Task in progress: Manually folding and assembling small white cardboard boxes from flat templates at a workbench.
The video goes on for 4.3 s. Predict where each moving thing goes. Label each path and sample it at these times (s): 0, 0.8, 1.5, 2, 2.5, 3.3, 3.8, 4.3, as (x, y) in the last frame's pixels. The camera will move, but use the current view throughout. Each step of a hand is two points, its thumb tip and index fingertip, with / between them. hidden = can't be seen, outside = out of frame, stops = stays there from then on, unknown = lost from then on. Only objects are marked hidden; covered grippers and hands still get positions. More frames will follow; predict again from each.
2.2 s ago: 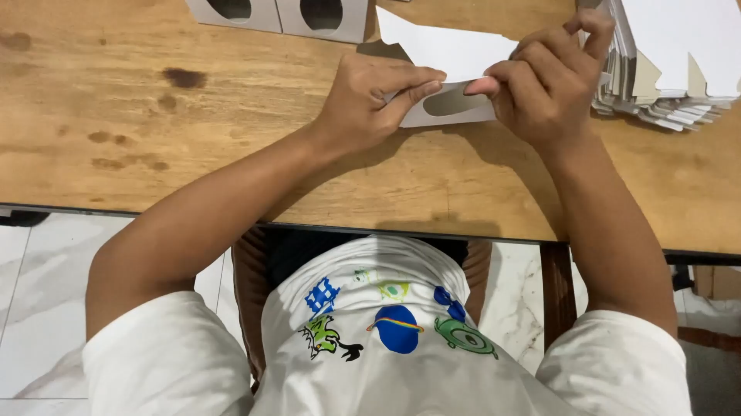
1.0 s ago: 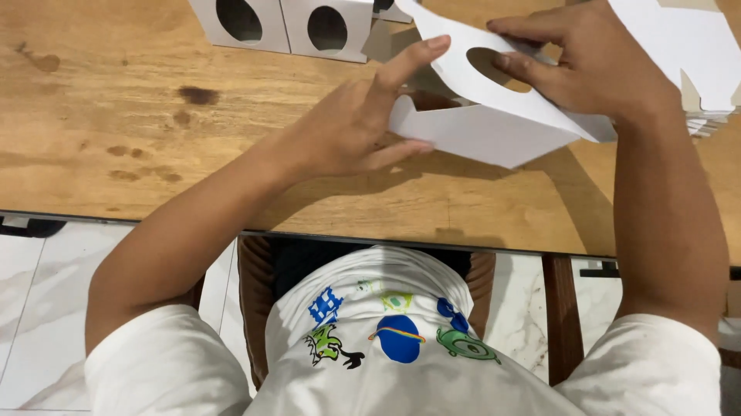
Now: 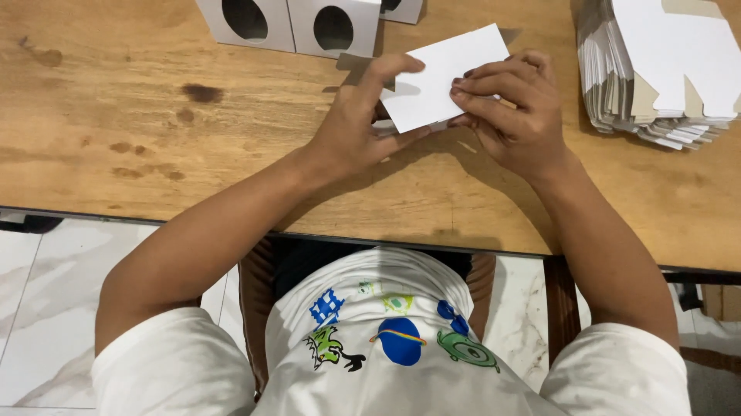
white cardboard box with oval window: (446, 81) (438, 79) (465, 81) (534, 43) (467, 87) (429, 78) (430, 81) (423, 77)
left hand: (433, 132)/(416, 68) (424, 124)/(411, 103) (430, 120)/(434, 76) (460, 125)/outside (406, 80)/(438, 93) (433, 141)/(432, 85) (434, 134)/(446, 97) (439, 125)/(441, 95)
right hand: (451, 111)/(453, 99) (455, 86)/(454, 89) (464, 127)/(479, 63) (517, 134)/(611, 35) (487, 127)/(507, 96) (468, 146)/(498, 106) (455, 137)/(453, 101) (464, 101)/(468, 98)

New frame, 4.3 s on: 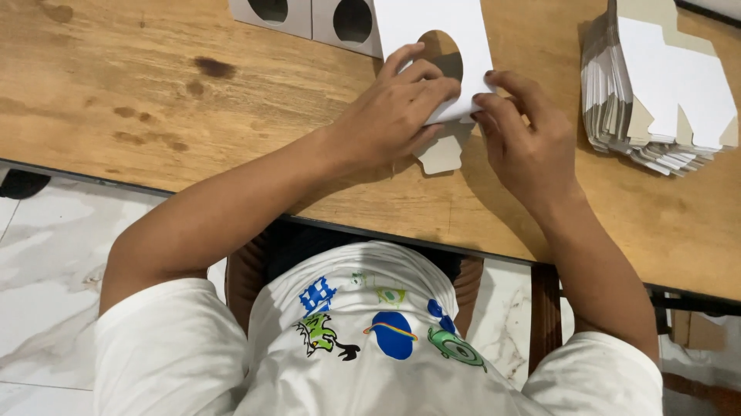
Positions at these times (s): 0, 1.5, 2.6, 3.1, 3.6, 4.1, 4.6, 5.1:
white cardboard box with oval window: (440, 75) (463, 96) (458, 97) (469, 86) (482, 89) (476, 84) (468, 93) (475, 86)
left hand: (450, 124)/(456, 95) (432, 92)/(431, 112) (423, 112)/(438, 102) (427, 94)/(430, 40) (427, 56)/(445, 60) (433, 67)/(421, 58) (450, 112)/(422, 98) (451, 125)/(430, 103)
right hand: (478, 103)/(482, 100) (487, 108)/(477, 115) (474, 130)/(481, 108) (482, 191)/(508, 84) (507, 148)/(522, 76) (511, 121)/(511, 54) (496, 121)/(501, 67) (510, 85)/(548, 35)

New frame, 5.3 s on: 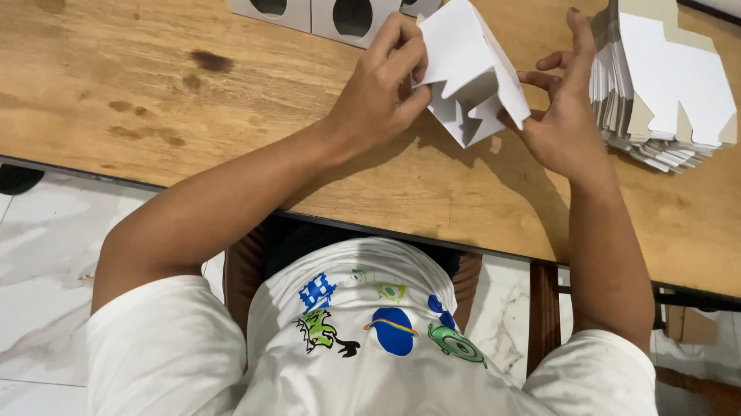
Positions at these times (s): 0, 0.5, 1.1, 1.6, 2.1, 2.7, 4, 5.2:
white cardboard box with oval window: (469, 75) (466, 66) (459, 67) (466, 83) (460, 101) (459, 81) (454, 86) (476, 69)
left hand: (423, 80)/(418, 80) (432, 101)/(423, 103) (432, 108)/(423, 109) (452, 105)/(412, 106) (406, 89)/(389, 104) (435, 86)/(405, 86) (403, 84)/(429, 30) (445, 77)/(451, 11)
right hand: (500, 109)/(570, 17) (499, 101)/(536, 21) (521, 97)/(503, 62) (533, 93)/(511, 71) (475, 125)/(475, 115) (514, 95)/(504, 82) (481, 110)/(479, 102) (486, 127)/(489, 114)

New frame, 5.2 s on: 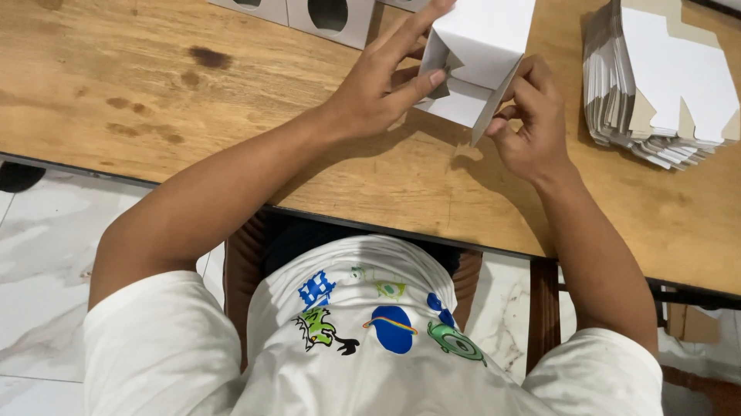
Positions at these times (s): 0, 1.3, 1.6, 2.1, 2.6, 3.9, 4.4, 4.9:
white cardboard box with oval window: (475, 64) (463, 61) (465, 62) (471, 69) (470, 66) (457, 76) (448, 76) (445, 72)
left hand: (444, 72)/(450, 5) (449, 105)/(469, 45) (449, 107)/(471, 48) (445, 106)/(455, 20) (454, 109)/(466, 56) (453, 106)/(430, 90) (449, 101)/(449, 97) (443, 95)/(441, 93)
right hand: (485, 123)/(488, 110) (469, 87)/(483, 107) (467, 87)/(492, 114) (487, 121)/(500, 112) (483, 102)/(502, 64) (471, 110)/(476, 87) (465, 103)/(473, 92) (481, 90)/(495, 58)

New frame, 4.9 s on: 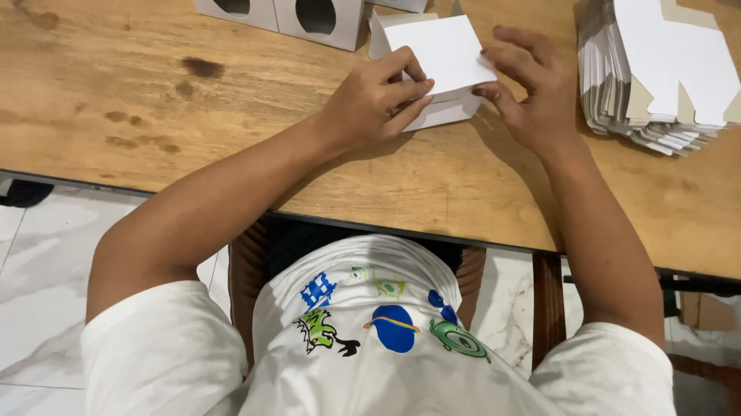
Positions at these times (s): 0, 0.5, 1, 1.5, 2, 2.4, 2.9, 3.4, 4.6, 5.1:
white cardboard box with oval window: (434, 69) (452, 66) (450, 60) (440, 76) (433, 90) (427, 94) (438, 111) (406, 129) (405, 124) (411, 120)
left hand: (432, 94)/(431, 91) (447, 127)/(432, 99) (447, 97)/(456, 80) (431, 139)/(411, 121) (410, 142)/(413, 124) (403, 125)/(380, 93) (381, 115)/(378, 74) (404, 206)/(361, 58) (406, 186)/(354, 61) (410, 172)/(352, 61)
right hand: (472, 86)/(484, 53) (473, 95)/(475, 86) (487, 86)/(483, 91) (472, 111)/(459, 98) (459, 133)/(447, 116) (448, 143)/(455, 141) (458, 173)/(498, 111) (414, 191)/(425, 169) (409, 172)/(405, 172) (437, 170)/(445, 166)

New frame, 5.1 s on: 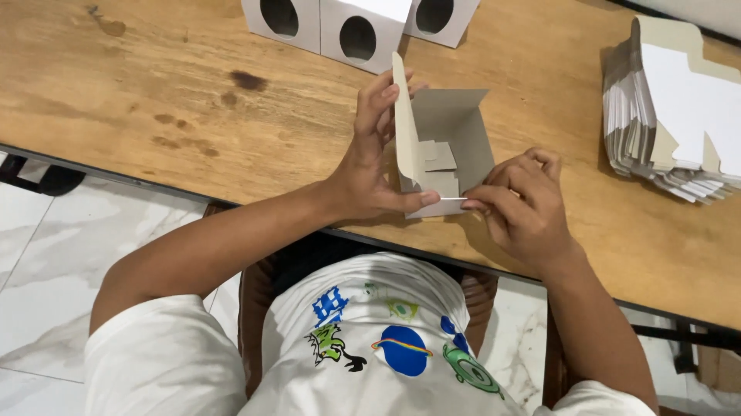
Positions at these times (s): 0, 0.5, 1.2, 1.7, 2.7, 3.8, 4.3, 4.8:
white cardboard box with oval window: (442, 148) (448, 175) (460, 146) (454, 137) (452, 140) (459, 155) (459, 182) (455, 183)
left hand: (436, 196)/(396, 92) (403, 139)/(422, 91) (445, 221)/(457, 183) (442, 188)/(453, 149) (446, 183)/(437, 180) (419, 132)/(418, 90) (440, 207)/(453, 113) (442, 212)/(454, 156)
right hand: (463, 197)/(470, 194) (506, 212)/(521, 148) (453, 207)/(497, 122) (480, 177)/(500, 134) (473, 162)/(472, 167) (514, 149)/(519, 146) (525, 167)/(491, 174) (484, 231)/(473, 192)

